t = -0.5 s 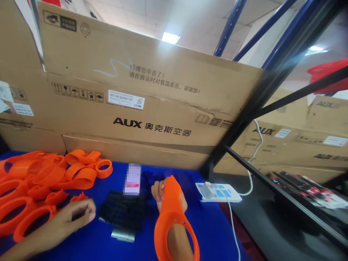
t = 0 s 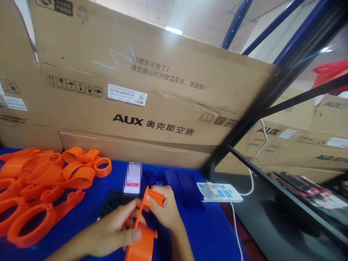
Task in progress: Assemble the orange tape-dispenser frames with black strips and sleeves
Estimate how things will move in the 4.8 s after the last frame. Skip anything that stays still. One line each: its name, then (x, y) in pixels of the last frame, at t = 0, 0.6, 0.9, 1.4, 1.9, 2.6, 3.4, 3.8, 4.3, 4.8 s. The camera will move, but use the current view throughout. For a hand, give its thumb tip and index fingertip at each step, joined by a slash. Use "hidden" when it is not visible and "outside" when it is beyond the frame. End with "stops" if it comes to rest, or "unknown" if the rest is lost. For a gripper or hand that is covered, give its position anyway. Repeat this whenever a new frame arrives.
orange tape-dispenser frame: (141, 231) (143, 220) (143, 222) (142, 223) (126, 221) (106, 191) (102, 189) (105, 191) (105, 191) (106, 194)
left hand: (140, 228)/(149, 209) (144, 236)/(146, 227) (145, 238)/(145, 228) (145, 234)/(143, 228) (130, 200)/(129, 203) (109, 173)/(110, 176) (103, 169)/(106, 169) (105, 172)/(108, 171) (107, 171)/(110, 172) (108, 174)/(112, 176)
right hand: (145, 195)/(151, 207) (158, 178)/(157, 178) (150, 189)/(150, 183) (155, 192)/(152, 186) (152, 189)/(150, 187) (148, 195)/(145, 189) (117, 239)/(118, 235) (130, 240)/(124, 228) (128, 242)/(132, 240) (136, 238)/(130, 234)

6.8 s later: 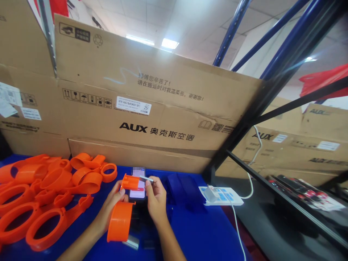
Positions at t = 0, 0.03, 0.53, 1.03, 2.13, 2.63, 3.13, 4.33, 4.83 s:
orange tape-dispenser frame: (121, 212) (120, 212) (120, 214) hidden (121, 213) (120, 219) hidden (129, 225) (123, 229)
shiny black metal strip: (146, 179) (146, 179) (146, 182) (145, 180) (142, 181) (140, 185) hidden (136, 187) (129, 189)
right hand: (148, 181)/(145, 181) (147, 181)/(146, 182) (147, 181)/(145, 185) (146, 181)/(143, 184) (144, 182)/(138, 188) (141, 187)/(134, 187) (147, 186)/(141, 180) (141, 192)/(138, 182) (140, 201)/(134, 185)

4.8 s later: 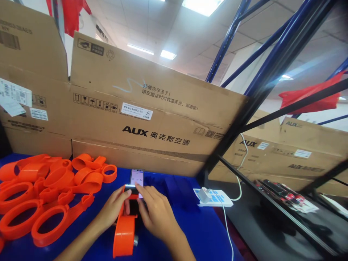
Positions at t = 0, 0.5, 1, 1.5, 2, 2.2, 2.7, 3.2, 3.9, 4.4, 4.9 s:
small blue plastic clip: hidden hidden hidden (152, 186) (139, 187) (140, 187) (137, 189) (138, 191) (136, 196) (135, 196) (137, 199)
left hand: (131, 189)/(132, 195) (128, 185)/(126, 200) (129, 186)/(126, 196) (129, 186)/(127, 195) (128, 185)/(127, 196) (127, 185)/(128, 196) (127, 185)/(126, 196) (127, 187)/(127, 194) (131, 192)/(130, 193) (132, 190)/(132, 193) (135, 203)/(135, 184)
right hand: (142, 198)/(137, 183) (158, 199)/(157, 193) (153, 198)/(151, 193) (152, 187)/(149, 183) (139, 193)/(139, 178) (140, 196)/(140, 178) (140, 195)/(137, 185) (139, 198)/(138, 195) (136, 204)/(135, 190) (135, 204)/(135, 188) (139, 201)/(138, 185)

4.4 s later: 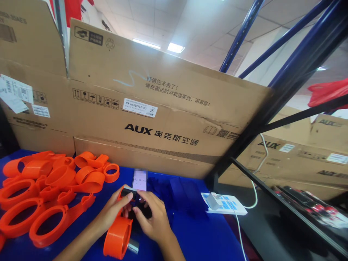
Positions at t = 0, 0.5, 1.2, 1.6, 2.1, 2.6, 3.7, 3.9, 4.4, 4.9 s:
orange tape-dispenser frame: (119, 227) (121, 231) (127, 229) (126, 229) (126, 229) (120, 212) (123, 211) (122, 211) (129, 216) (124, 216)
small blue plastic clip: (136, 200) (138, 204) (137, 196) (137, 196) (135, 195) (122, 182) (122, 182) (121, 182) hidden hidden
dark blue plastic cover plate: (178, 194) (178, 194) (178, 194) (178, 194) (178, 194) (178, 194) (178, 192) (179, 193) (152, 193) (139, 203)
left hand: (133, 194)/(133, 196) (136, 209)/(137, 186) (140, 205)/(144, 190) (139, 205)/(143, 191) (139, 202)/(141, 188) (123, 181)/(132, 181) (117, 179)/(129, 175) (119, 179)/(130, 175) (121, 189)/(133, 184) (121, 187)/(126, 176)
right hand: (136, 209)/(137, 192) (140, 207)/(140, 189) (140, 202)/(140, 198) (139, 201)/(140, 198) (138, 203)/(137, 196) (140, 206)/(139, 188) (186, 193)/(186, 185) (188, 192)/(186, 185) (164, 196)/(160, 185) (140, 216)/(134, 203)

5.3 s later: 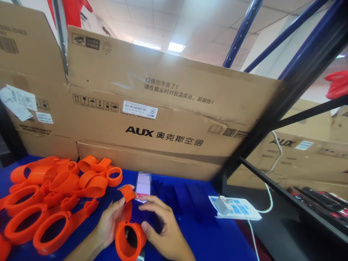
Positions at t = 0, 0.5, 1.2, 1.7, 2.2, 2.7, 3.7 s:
orange tape-dispenser frame: (128, 225) (136, 217) (136, 218) (135, 218) (130, 196) (136, 198) (143, 207)
dark blue plastic cover plate: (143, 213) (147, 202) (145, 204) (144, 206) (143, 209) (140, 212) (143, 192)
left hand: (125, 197)/(130, 182) (127, 198)/(126, 179) (130, 204)/(123, 184) (130, 203)/(123, 185) (130, 202)/(129, 185) (133, 206)/(126, 191) (136, 204)/(137, 183)
right hand: (144, 220)/(140, 206) (145, 210)/(144, 196) (143, 211)/(141, 198) (142, 214)/(140, 198) (141, 218)/(139, 200) (139, 220)/(138, 207) (157, 199)/(149, 191)

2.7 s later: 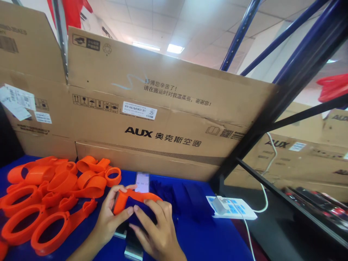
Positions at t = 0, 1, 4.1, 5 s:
orange tape-dispenser frame: (135, 198) (141, 206) (55, 247) (55, 247)
dark blue plastic cover plate: (139, 212) (141, 191) hidden hidden
orange tape-dispenser frame with smaller ring: hidden hidden (86, 214) (151, 222)
left hand: (131, 206)/(125, 191) (134, 203)/(136, 183) (71, 224)/(68, 223) (135, 204)/(142, 195)
right hand: (137, 220)/(136, 206) (156, 199)/(148, 191) (147, 219)/(136, 220) (160, 195)/(152, 192)

